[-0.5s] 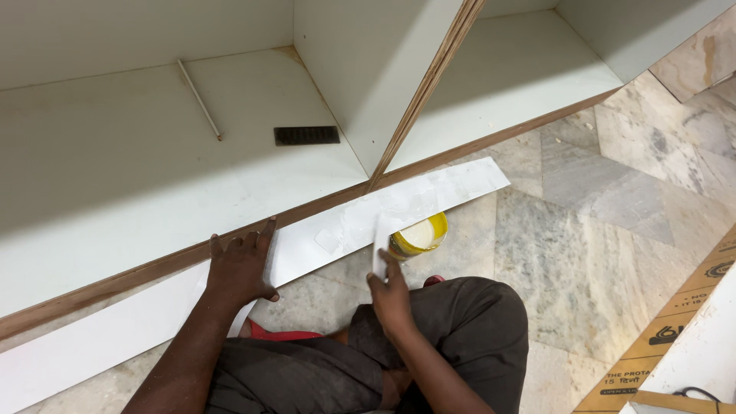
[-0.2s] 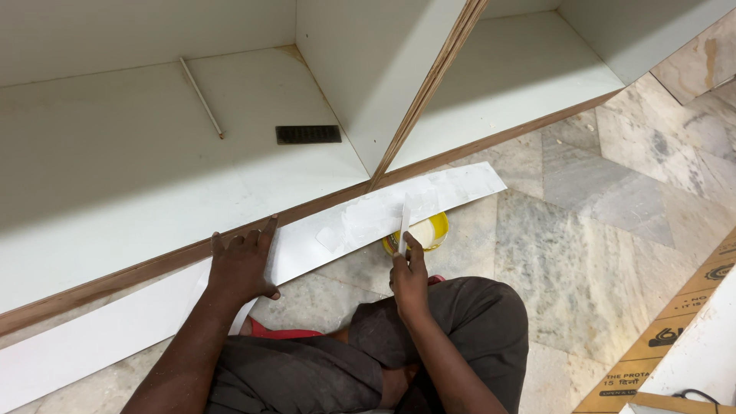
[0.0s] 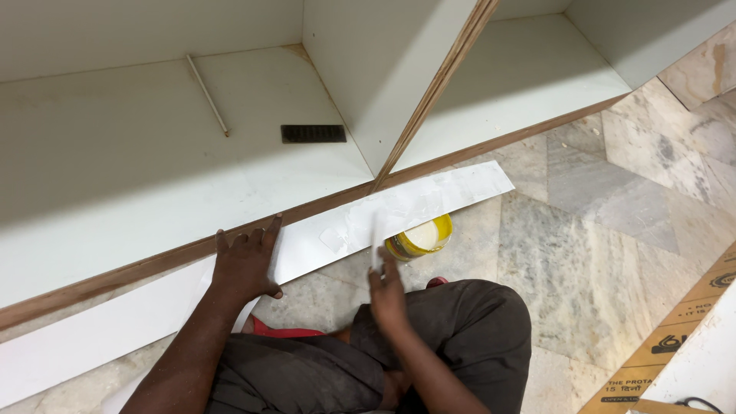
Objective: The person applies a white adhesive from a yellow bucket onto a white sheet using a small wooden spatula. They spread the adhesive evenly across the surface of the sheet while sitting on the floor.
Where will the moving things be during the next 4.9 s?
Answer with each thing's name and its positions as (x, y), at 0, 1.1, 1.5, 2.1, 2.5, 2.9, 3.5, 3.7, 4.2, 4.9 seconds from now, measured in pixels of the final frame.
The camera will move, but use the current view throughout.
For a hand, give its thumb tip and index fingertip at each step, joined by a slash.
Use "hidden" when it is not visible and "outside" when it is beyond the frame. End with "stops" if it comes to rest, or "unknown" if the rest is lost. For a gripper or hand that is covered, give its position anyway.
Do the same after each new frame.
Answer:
small wooden spatula: (377, 241) (385, 218) (324, 236) (399, 215) (326, 248) (336, 230) (319, 255) (341, 246) (356, 258) (300, 241)
long white sheet: (255, 261) (249, 267) (248, 265) (251, 264) (250, 267) (250, 267) (248, 265) (246, 266) (247, 266) (243, 271)
right hand: (374, 266)/(382, 242) (393, 248)/(393, 225) (347, 259)/(336, 238) (402, 246)/(407, 225) (344, 281)/(341, 253) (346, 262)/(345, 237) (338, 287)/(333, 262) (347, 282)/(349, 254) (354, 294)/(359, 267) (315, 267)/(312, 245)

